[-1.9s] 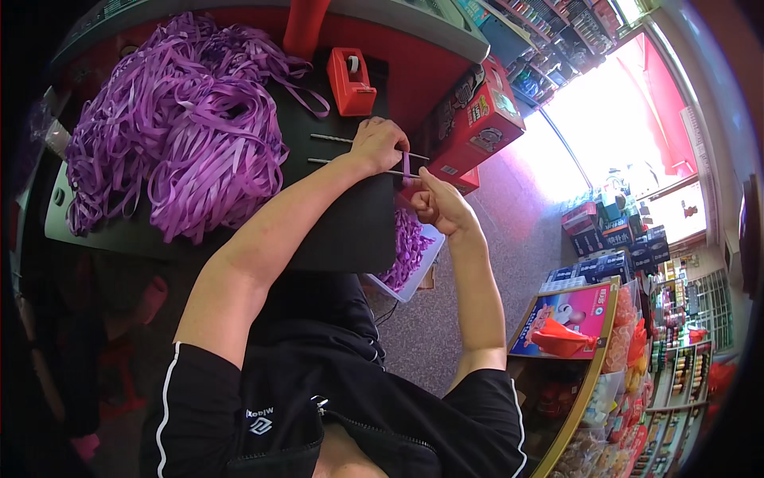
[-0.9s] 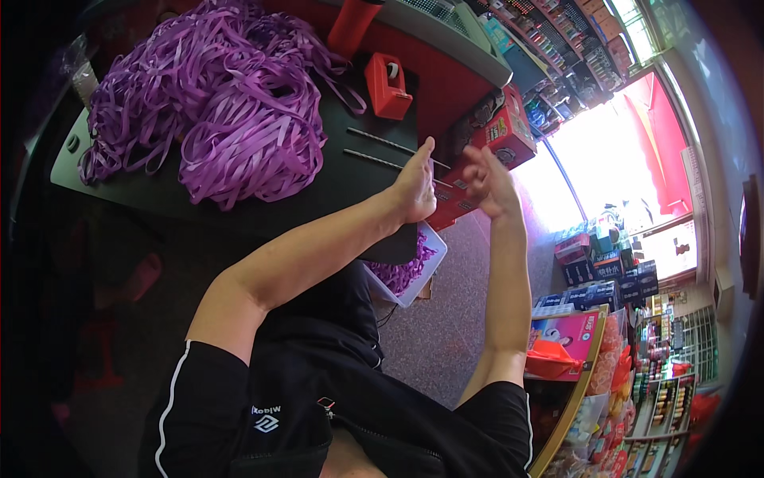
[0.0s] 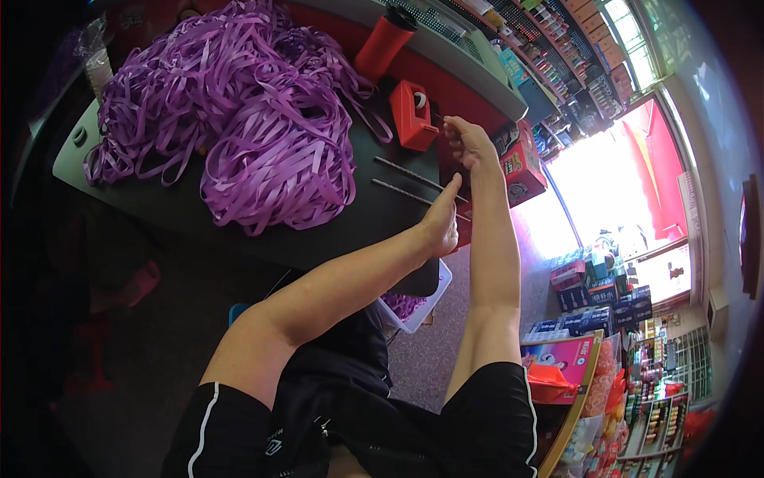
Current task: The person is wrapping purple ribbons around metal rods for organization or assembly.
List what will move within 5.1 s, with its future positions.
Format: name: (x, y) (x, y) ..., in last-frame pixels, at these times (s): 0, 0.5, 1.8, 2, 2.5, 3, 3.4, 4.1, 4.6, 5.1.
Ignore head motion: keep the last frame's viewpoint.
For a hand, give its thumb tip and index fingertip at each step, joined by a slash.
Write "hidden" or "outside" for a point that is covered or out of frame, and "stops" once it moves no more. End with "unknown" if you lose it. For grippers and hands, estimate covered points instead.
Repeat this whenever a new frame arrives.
purple ribbon: hidden hidden (451, 216) (450, 219) (453, 218) (450, 210) (447, 205) (446, 209) (452, 208) (440, 200)
piece of clear tape: (438, 124) (429, 132) (465, 200) (463, 203) (469, 202) (461, 198) (446, 197) hidden hidden hidden
left hand: (457, 174)/(461, 189) (458, 175)/(481, 182) (465, 194)/(468, 196) (465, 198)/(466, 199) (465, 198)/(463, 200) (455, 187)/(455, 189) (451, 174)/(450, 186) stops
right hand: (446, 118)/(445, 127) (433, 133)/(429, 141) (477, 197)/(465, 206) (476, 196)/(462, 208) (491, 191)/(474, 193) (472, 202)/(464, 201) (448, 201)/(446, 201) (444, 206)/(454, 201) (467, 195)/(463, 202) (437, 207)/(429, 200)

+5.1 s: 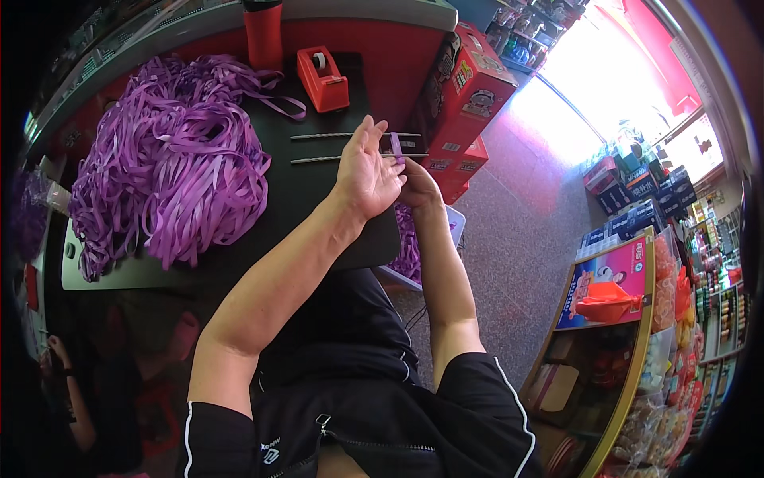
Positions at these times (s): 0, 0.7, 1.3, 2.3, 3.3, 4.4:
right hand: (397, 154)/(383, 151) (405, 147)/(388, 149) (423, 134)/(409, 151) (387, 149)/(382, 148) (400, 139)/(413, 143) (395, 143)/(394, 152)

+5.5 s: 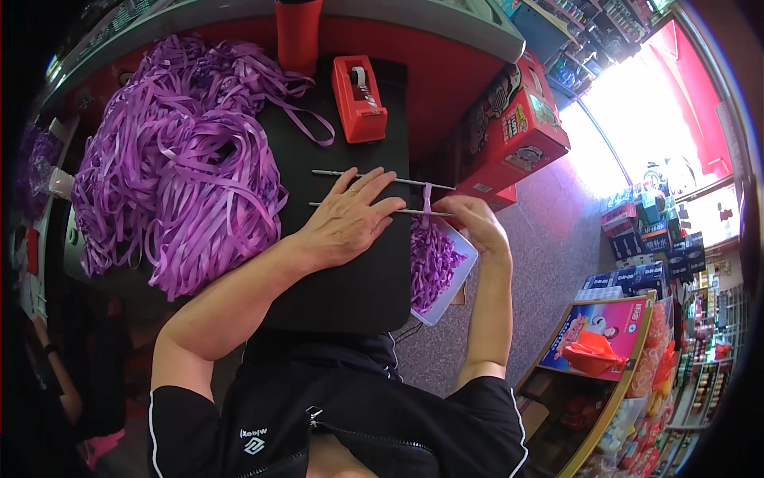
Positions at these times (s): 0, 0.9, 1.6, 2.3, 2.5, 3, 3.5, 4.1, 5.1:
purple ribbon: (427, 200) (432, 203) (439, 199) (443, 202) (443, 199) (476, 198) hidden hidden hidden
purple ribbon: hidden hidden hidden hidden hidden hidden hidden (202, 124) (165, 58)
right hand: (444, 202)/(438, 207) (432, 185)/(428, 182) (438, 213)/(435, 222) (451, 186)/(442, 189) (443, 211)/(438, 221) (470, 207)/(464, 217) (482, 220)/(487, 215) (209, 122)/(216, 111) (213, 9)/(198, 26)

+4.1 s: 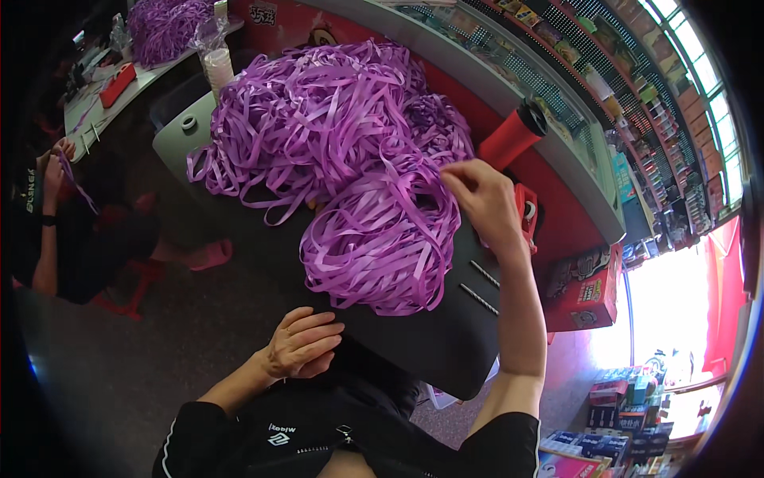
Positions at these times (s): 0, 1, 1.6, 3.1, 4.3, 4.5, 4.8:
purple ribbon: (437, 173) (496, 126) (535, 358) (524, 306) (508, 310) (509, 311) (503, 307)
left hand: (330, 348)/(341, 341) (319, 339)/(331, 339) (470, 394)/(486, 369) (534, 292)/(532, 285) (520, 305)/(517, 300) stops
right hand: (450, 180)/(452, 173) (557, 148)/(541, 145) (601, 369)/(586, 358) (523, 316)/(516, 314) (511, 316)/(506, 309) (513, 312)/(517, 299) (498, 315)/(496, 308)

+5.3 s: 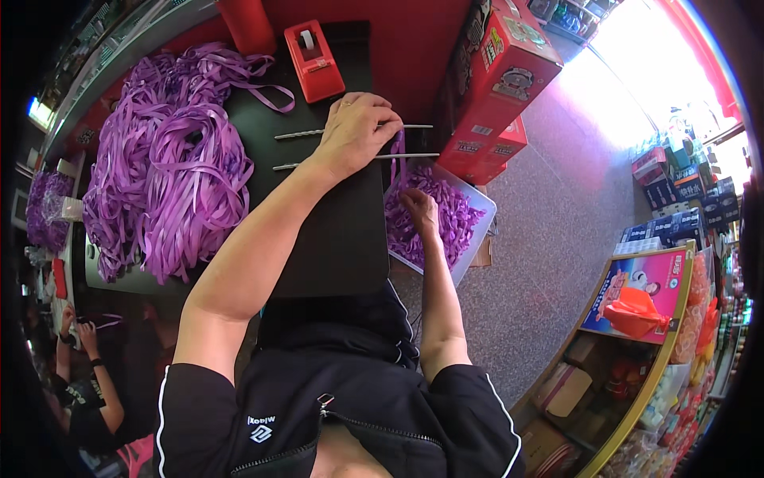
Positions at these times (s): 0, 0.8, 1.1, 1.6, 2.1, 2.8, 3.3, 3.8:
purple ribbon: (399, 155) (393, 167) (391, 173) (402, 199) (416, 235) (417, 77) (405, 104) (416, 152)
left hand: (397, 126)/(393, 121) (395, 124)/(390, 119) (392, 123)/(386, 117) (396, 120)/(387, 119) (402, 121)/(394, 122) (398, 128)/(399, 124) (384, 135)/(395, 129) (387, 132)/(398, 125)
right hand: (402, 197)/(405, 194) (393, 211)/(398, 210) (394, 221)/(395, 216) (407, 279)/(409, 273) (414, 359)/(420, 337) outside (401, 43)/(392, 44) (407, 162)/(400, 157)

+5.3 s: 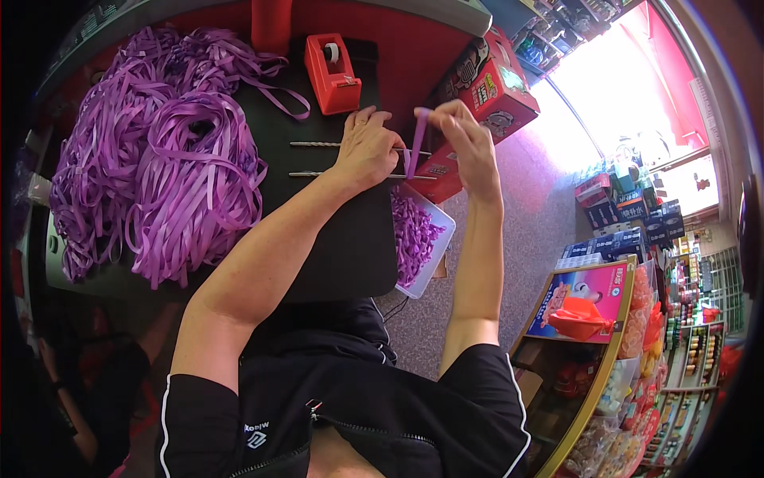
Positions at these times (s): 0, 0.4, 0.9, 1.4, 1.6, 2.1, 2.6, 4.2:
purple ribbon: (414, 149) (407, 154) (406, 168) (411, 165) (410, 165) (409, 168) hidden hidden
left hand: (390, 151)/(399, 146) (391, 154)/(398, 145) (388, 152)/(397, 147) (396, 142)/(401, 130) (406, 155)/(399, 147) (401, 134)/(410, 138) (406, 132)/(426, 137) (400, 131)/(430, 128)
right hand: (443, 120)/(423, 118) (413, 115)/(399, 120) (415, 192)/(403, 190) (432, 165)/(412, 185) (434, 159)/(411, 183) (453, 163)/(426, 174) (370, 60)/(369, 73) (364, 83)/(364, 92)

